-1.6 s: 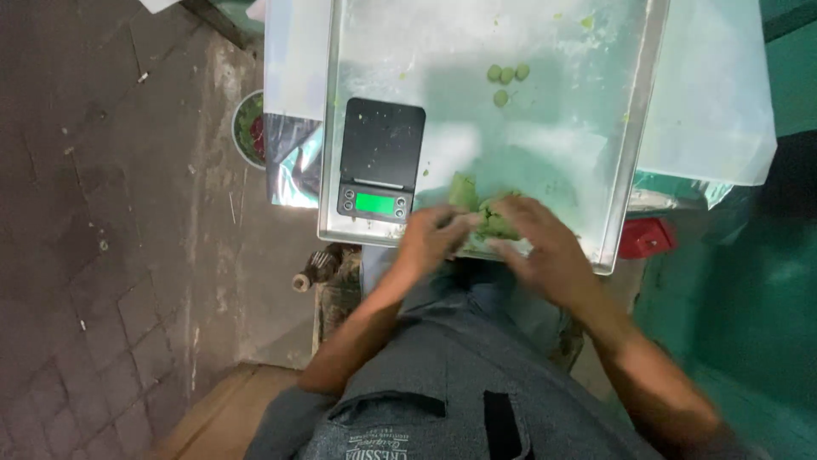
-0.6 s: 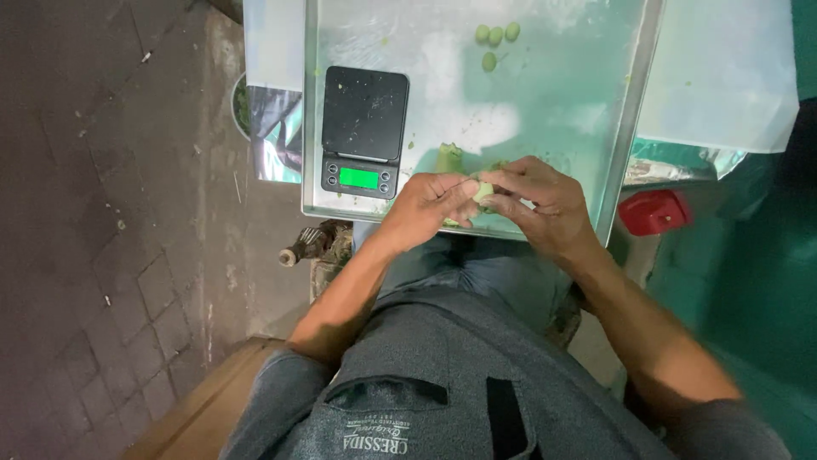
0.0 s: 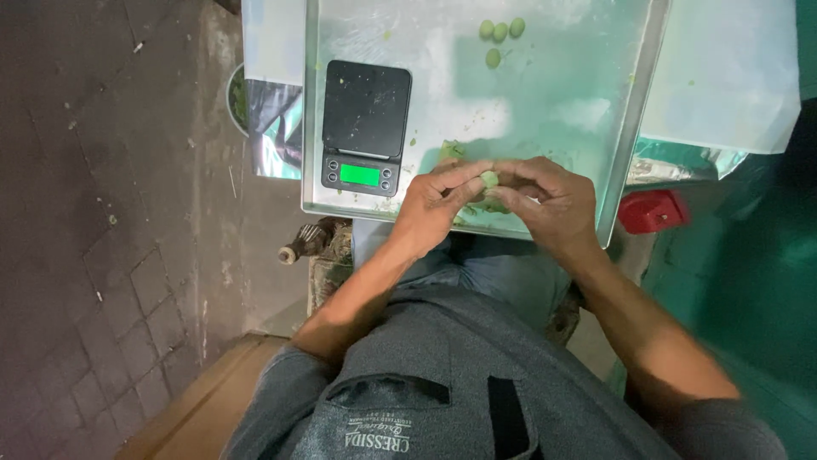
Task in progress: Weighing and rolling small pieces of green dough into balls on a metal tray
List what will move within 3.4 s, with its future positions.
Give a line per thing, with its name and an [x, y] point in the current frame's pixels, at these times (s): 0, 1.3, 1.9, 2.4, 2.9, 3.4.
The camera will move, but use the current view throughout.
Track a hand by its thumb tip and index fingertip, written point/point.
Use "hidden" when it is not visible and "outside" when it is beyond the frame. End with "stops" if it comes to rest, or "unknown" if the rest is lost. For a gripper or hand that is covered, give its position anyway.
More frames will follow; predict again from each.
left hand: [479, 174]/[487, 155] [477, 178]/[483, 158] [485, 176]/[494, 181] [494, 196]/[498, 213] [484, 209]/[486, 228] [481, 196]/[496, 199]
right hand: [493, 191]/[498, 167] [497, 186]/[497, 168] [489, 191]/[489, 173] [482, 204]/[484, 180] [478, 213]/[479, 188] [476, 218]/[483, 190]

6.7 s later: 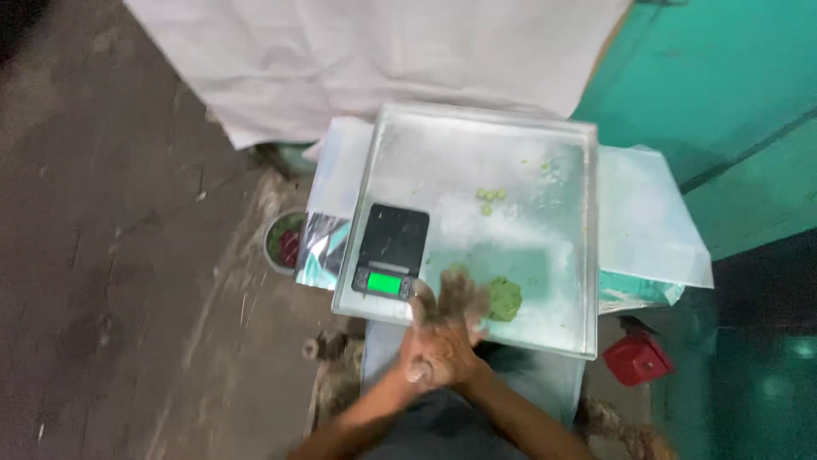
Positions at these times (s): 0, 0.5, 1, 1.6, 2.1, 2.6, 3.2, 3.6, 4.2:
left hand: [422, 368]/[422, 321] [448, 339]/[448, 319] [412, 311]/[432, 299] [396, 321]/[432, 318] [395, 320]/[432, 296] [375, 322]/[427, 297] [348, 314]/[414, 290] [364, 372]/[381, 310] [410, 351]/[409, 309]
right hand: [417, 308]/[428, 268] [441, 351]/[460, 281] [417, 366]/[427, 297] [401, 384]/[400, 311] [406, 381]/[402, 303] [396, 399]/[392, 321] [390, 418]/[371, 347] [387, 405]/[369, 322] [389, 371]/[383, 308]

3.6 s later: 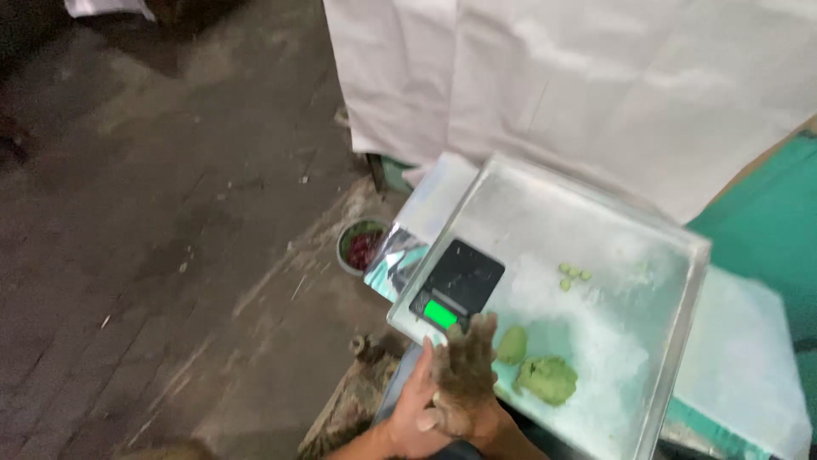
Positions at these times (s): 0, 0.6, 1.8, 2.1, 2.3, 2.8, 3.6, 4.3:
large green dough lump: [548, 379] [548, 379] [548, 379] [548, 379] [548, 379] [545, 366] [544, 372] [546, 351]
left hand: [423, 385]/[452, 337] [457, 390]/[469, 349] [556, 277]/[559, 264] [534, 301]/[541, 277] [523, 364]/[522, 320] [509, 368]/[529, 328] [523, 385]/[526, 360] [518, 362]/[516, 341]
right hand: [426, 429]/[436, 344] [441, 396]/[459, 335] [629, 427]/[667, 422] [642, 425]/[671, 418] [617, 398]/[630, 387] [550, 367]/[566, 348] [535, 383]/[554, 353] [526, 367]/[545, 349]

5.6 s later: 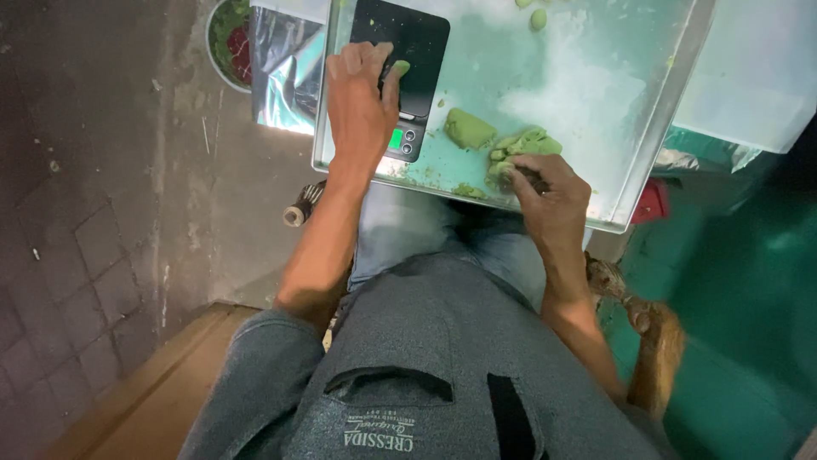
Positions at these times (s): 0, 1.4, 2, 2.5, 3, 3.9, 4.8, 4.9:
small green dough piece: [401, 68] [487, 179] [489, 182] [493, 188] hidden hidden [466, 179] [468, 191]
left hand: [394, 69]/[392, 52] [488, 184]/[483, 167] [477, 173]/[480, 178] [482, 176]/[486, 185] [477, 193]/[475, 190] [496, 167]/[482, 177] [473, 171]/[455, 201] [467, 186]/[443, 213]
right hand: [511, 171]/[515, 160] [494, 189]/[500, 171] [487, 191]/[502, 167] [496, 192]/[498, 180] [482, 200]/[485, 192] [479, 180]/[495, 154] [474, 191]/[482, 171] [467, 197]/[474, 176]

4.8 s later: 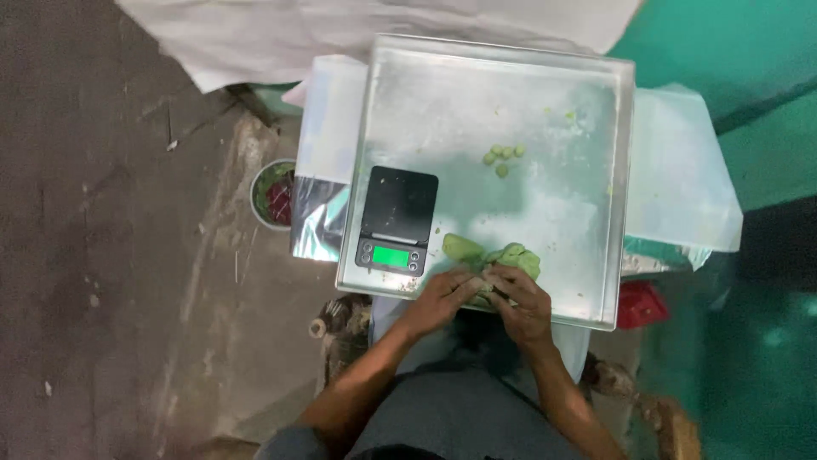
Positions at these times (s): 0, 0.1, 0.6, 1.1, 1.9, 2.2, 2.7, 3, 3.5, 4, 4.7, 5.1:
small green dough piece: [477, 284] [480, 293] hidden hidden [468, 310] [480, 287] [478, 318] [482, 306] [483, 294] hidden hidden [485, 302]
left hand: [483, 276]/[471, 302] [479, 288]/[462, 312] [461, 306]/[466, 300] [468, 299]/[477, 298] [462, 298]/[440, 321] [472, 291]/[476, 299] [474, 315]/[471, 315] [473, 296]/[473, 312] [476, 301]/[474, 284] [493, 298]/[493, 284] [483, 310]/[490, 301] [478, 298]/[482, 294]
right hand: [485, 294]/[490, 277] [480, 300]/[483, 281] [463, 314]/[458, 295] [466, 306]/[462, 287] [469, 324]/[472, 296] [485, 304]/[485, 278] [482, 328]/[480, 299] [484, 312]/[487, 295] [486, 307]/[492, 285] [484, 297]/[486, 286] [464, 312]/[472, 289] [468, 315]/[473, 288]

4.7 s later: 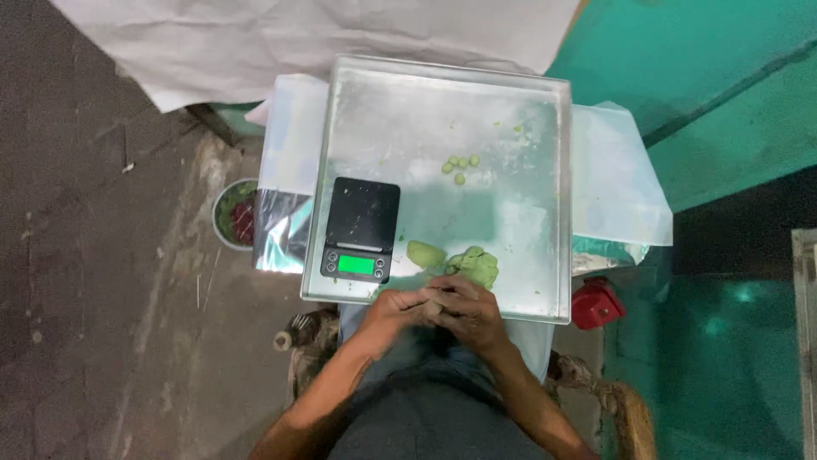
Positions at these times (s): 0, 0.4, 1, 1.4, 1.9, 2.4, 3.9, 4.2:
left hand: [439, 309]/[446, 300] [436, 299]/[440, 296] [423, 295]/[429, 287] [461, 287]/[472, 291] [469, 307]/[479, 290] [462, 277]/[469, 273] [437, 284]/[473, 253] [450, 308]/[482, 241]
right hand: [423, 313]/[428, 290] [426, 315]/[429, 288] [409, 322]/[412, 298] [455, 316]/[458, 295] [463, 318]/[450, 295] [512, 289]/[509, 245] [487, 330]/[483, 262] [450, 372]/[430, 310]

